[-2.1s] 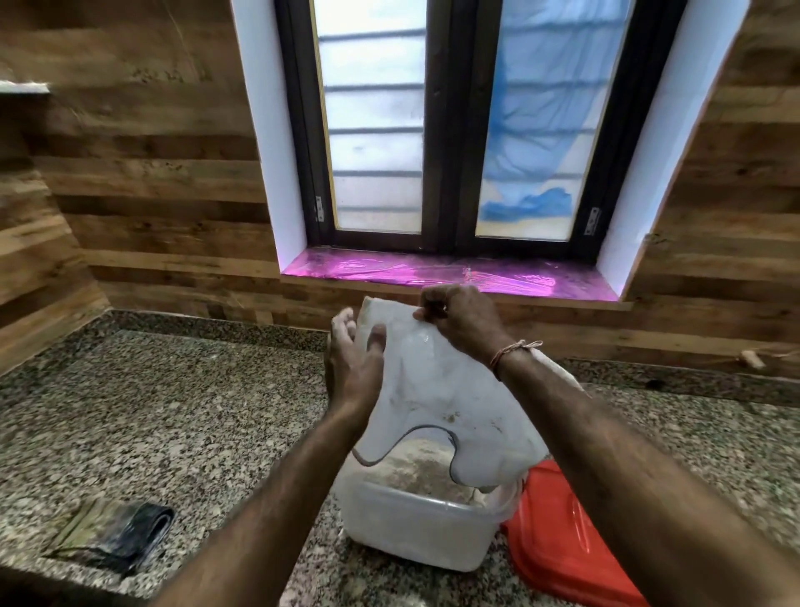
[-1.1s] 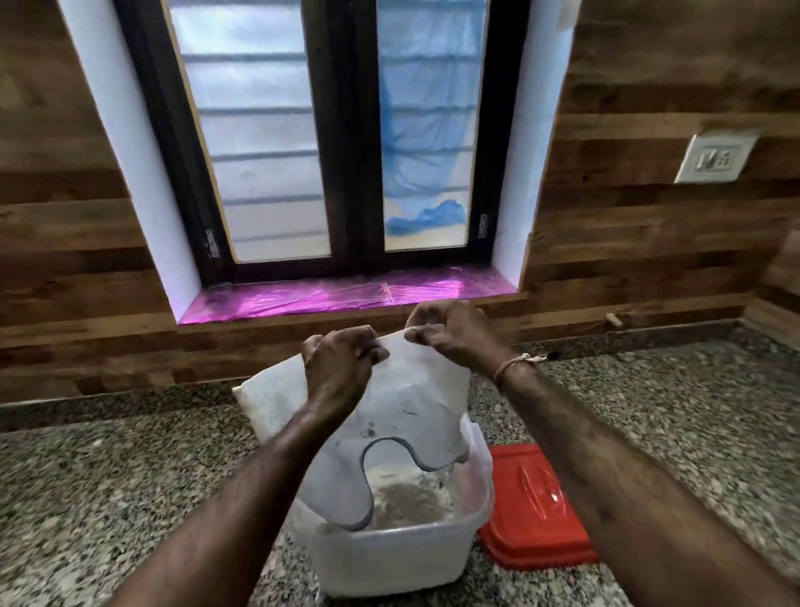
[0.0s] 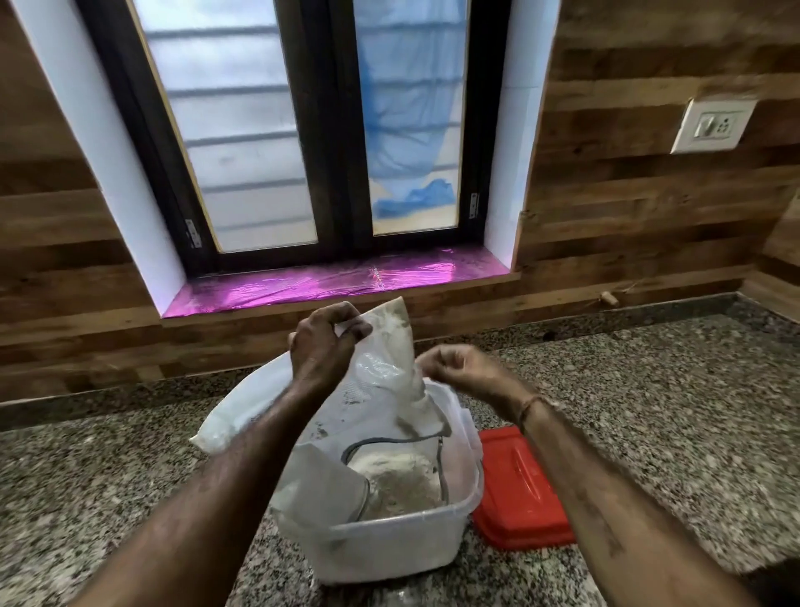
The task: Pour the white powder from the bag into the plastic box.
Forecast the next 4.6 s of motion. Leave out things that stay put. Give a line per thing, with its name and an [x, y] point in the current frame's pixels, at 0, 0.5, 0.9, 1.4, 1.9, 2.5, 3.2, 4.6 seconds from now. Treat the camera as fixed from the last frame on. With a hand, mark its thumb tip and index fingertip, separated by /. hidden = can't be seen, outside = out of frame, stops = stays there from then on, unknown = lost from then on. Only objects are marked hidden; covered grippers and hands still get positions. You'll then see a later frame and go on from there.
translucent plastic zip bag: [340, 407] [350, 413] [353, 416] [354, 425] [356, 420] [360, 435] [349, 434] [314, 379]
left hand: [370, 324]/[364, 329] [360, 321]/[353, 329] [387, 335]/[383, 341] [390, 333]/[388, 341] [388, 317]/[382, 330] [387, 334]/[383, 341] [381, 327]/[375, 331] [259, 329]/[256, 349]
right hand: [422, 370]/[420, 373] [433, 392]/[445, 397] [417, 359]/[429, 362] [417, 339]/[420, 341] [423, 323]/[435, 295] [405, 323]/[401, 290] [419, 370]/[409, 354] [414, 357]/[414, 354]

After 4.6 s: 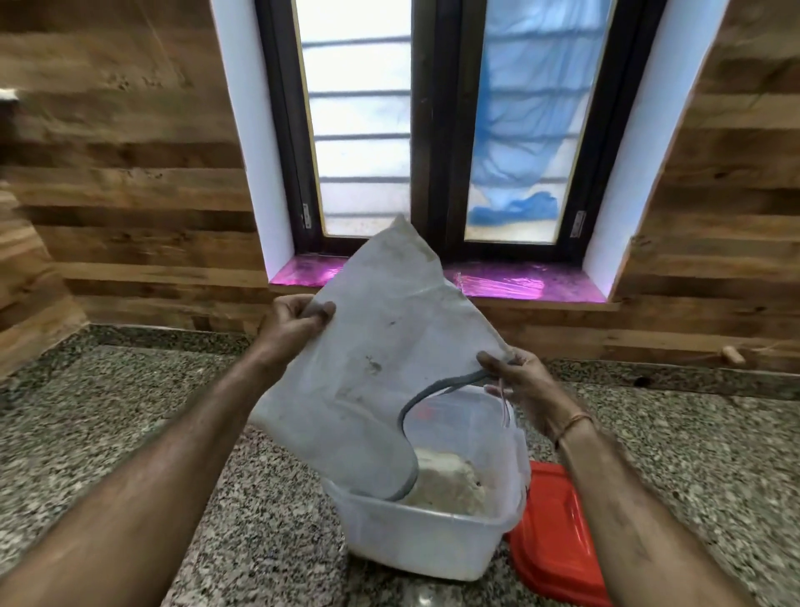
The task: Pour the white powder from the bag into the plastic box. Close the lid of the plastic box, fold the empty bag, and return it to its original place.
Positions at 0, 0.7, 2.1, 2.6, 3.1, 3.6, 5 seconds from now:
translucent plastic zip bag: [375, 357] [256, 386] [264, 464] stops
clear plastic box: [431, 498] [431, 498] [431, 498] [431, 498] [428, 464] [430, 465] [404, 522]
red plastic lid: [569, 532] [569, 532] [569, 532] [569, 532] [583, 524] [576, 521] [421, 434]
left hand: [339, 303]/[333, 320] [204, 362]/[201, 365] [287, 356]/[270, 337] [536, 457]/[487, 405] [553, 470]/[515, 431] [544, 467]/[514, 432] [367, 396]/[338, 394]
right hand: [474, 359]/[476, 358] [302, 362]/[323, 343] [304, 361]/[324, 341] [557, 463]/[581, 448] [606, 544]/[684, 543] [624, 532]/[645, 540] [486, 423]/[513, 424]

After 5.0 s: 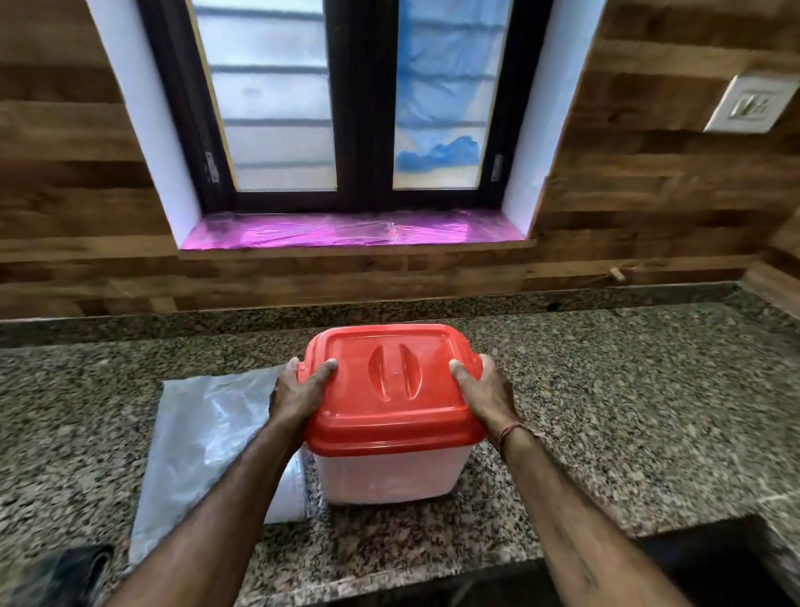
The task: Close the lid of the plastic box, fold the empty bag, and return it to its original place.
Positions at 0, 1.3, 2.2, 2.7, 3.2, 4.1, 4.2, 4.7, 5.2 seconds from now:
translucent plastic zip bag: [212, 451] [212, 451] [212, 451] [212, 451] [212, 451] [231, 454] [226, 447] [220, 415] [242, 443]
clear plastic box: [391, 461] [393, 462] [408, 364] [402, 350] [427, 334] stops
red plastic lid: [392, 379] [392, 380] [411, 291] [407, 278] [413, 274] stops
left hand: [334, 353]/[296, 357] [324, 364]/[306, 366] [368, 285]/[360, 296] [367, 263]/[355, 275] [289, 330]/[256, 340] [171, 454]/[161, 465] [166, 434]/[158, 446] [170, 444]/[154, 448] [200, 482]/[154, 455]
right hand: [451, 358]/[471, 356] [462, 353]/[481, 342] [454, 280]/[461, 290] [447, 266]/[450, 278] [349, 311]/[354, 286] [296, 418]/[298, 426] [293, 403]/[294, 416] [295, 409]/[299, 416] [289, 457]/[295, 460]

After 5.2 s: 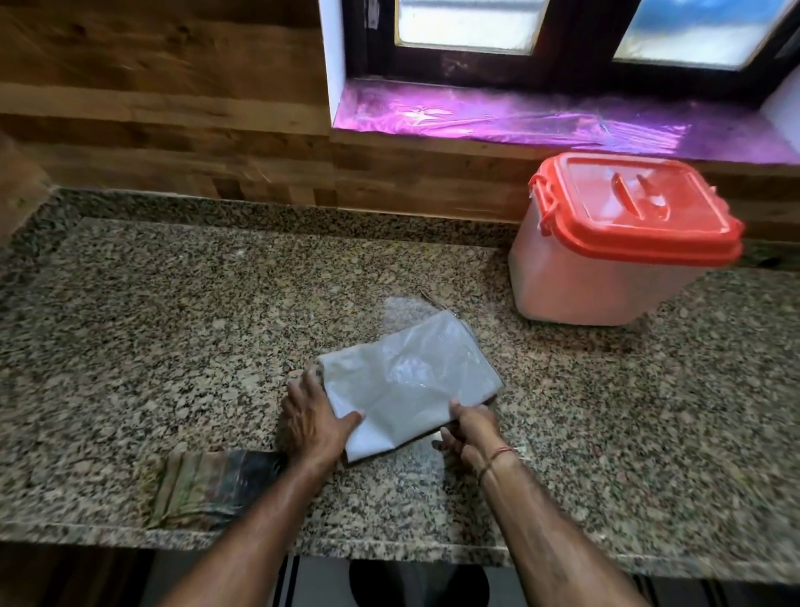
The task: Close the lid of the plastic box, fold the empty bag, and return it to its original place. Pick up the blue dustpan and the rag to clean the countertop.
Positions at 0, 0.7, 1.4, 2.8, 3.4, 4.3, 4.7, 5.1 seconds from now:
translucent plastic zip bag: [408, 382] [410, 400] [398, 331] [94, 598] outside outside outside outside
left hand: [363, 413]/[315, 375] [386, 383]/[382, 392] [359, 335]/[352, 345] outside outside outside outside outside
right hand: [448, 401]/[451, 402] [453, 401]/[448, 409] [448, 347]/[446, 364] [166, 580]/[198, 583] outside outside outside outside

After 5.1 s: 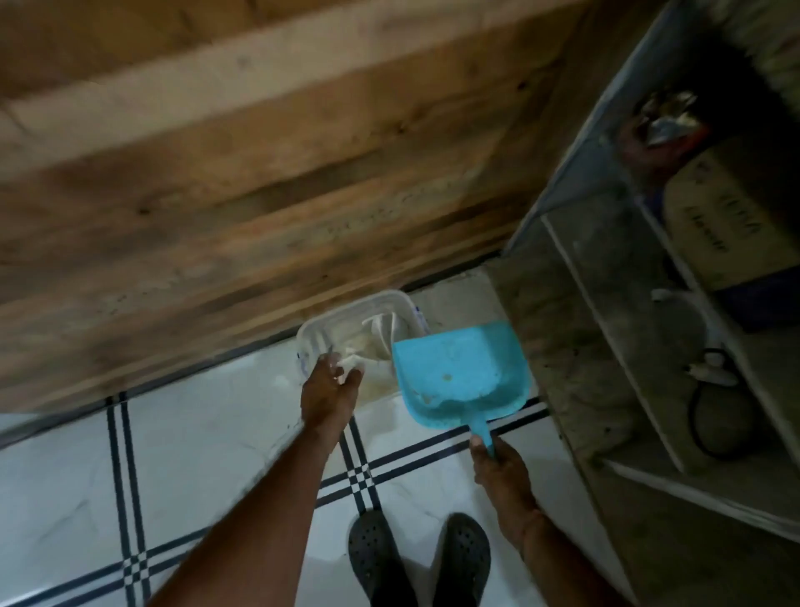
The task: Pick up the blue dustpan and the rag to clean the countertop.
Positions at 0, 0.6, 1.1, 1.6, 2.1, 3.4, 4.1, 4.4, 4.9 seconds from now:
blue dustpan: [461, 375] outside hidden outside outside hidden hidden hidden hidden
left hand: [363, 365]/[345, 359] outside/[772, 447] unknown
right hand: [471, 441]/[472, 457] outside unknown

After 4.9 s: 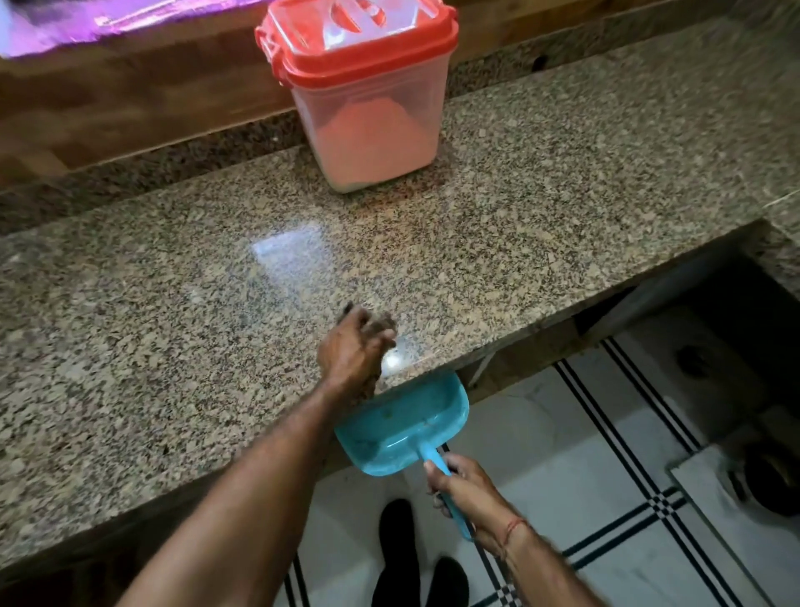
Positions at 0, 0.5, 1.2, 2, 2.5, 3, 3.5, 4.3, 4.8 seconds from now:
blue dustpan: [402, 423] [410, 406] [431, 410] [456, 400] [472, 412] [449, 435] [428, 443] [432, 442] [427, 447]
dark striped rag: [372, 328] [376, 299] [335, 247] [517, 280] [519, 299] [318, 341] [406, 331] [410, 363] [405, 351]
left hand: [394, 324]/[379, 321] [393, 296]/[383, 292] [340, 239]/[338, 237] [533, 293]/[531, 295] [521, 308]/[519, 312] [323, 337]/[319, 341] [405, 312]/[403, 319] [408, 362]/[402, 367] [393, 334]/[395, 329]
right hand: [424, 463]/[423, 474] [424, 437]/[421, 440] [451, 454]/[452, 461] [476, 446]/[480, 456] [510, 467]/[509, 473] [491, 489]/[486, 494] [464, 496]/[464, 504] [454, 494]/[453, 503] [448, 502]/[441, 509]

